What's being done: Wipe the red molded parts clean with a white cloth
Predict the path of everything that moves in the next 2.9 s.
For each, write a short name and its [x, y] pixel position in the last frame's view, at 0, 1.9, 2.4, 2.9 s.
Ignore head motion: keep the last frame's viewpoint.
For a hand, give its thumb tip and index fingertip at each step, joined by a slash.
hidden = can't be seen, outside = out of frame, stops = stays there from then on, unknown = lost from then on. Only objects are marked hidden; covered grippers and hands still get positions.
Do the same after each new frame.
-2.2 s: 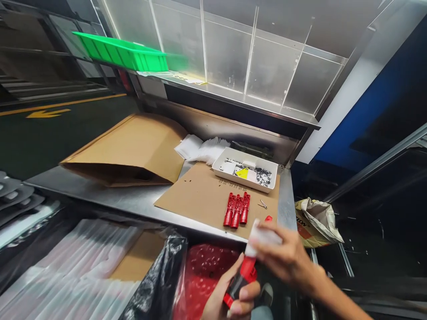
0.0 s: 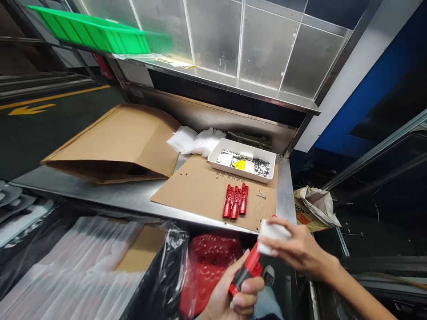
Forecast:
small white wiping cloth: [272, 236] [289, 219] [289, 228] [281, 210]
right hand: [270, 258]/[255, 247] [290, 234]/[276, 219] [287, 233]/[274, 218] [282, 225]/[270, 213]

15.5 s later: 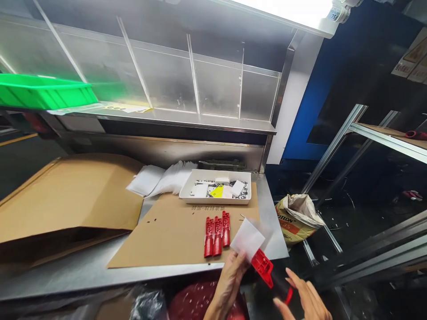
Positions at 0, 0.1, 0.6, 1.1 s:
red and black molded handle: [268, 271] [267, 272] [259, 268] [258, 295]
white foam sleeve: [248, 239] [247, 241] [250, 262] [253, 278]
left hand: [245, 249]/[250, 244] [250, 257]/[253, 250] [249, 282]/[254, 266] [254, 269]/[261, 267]

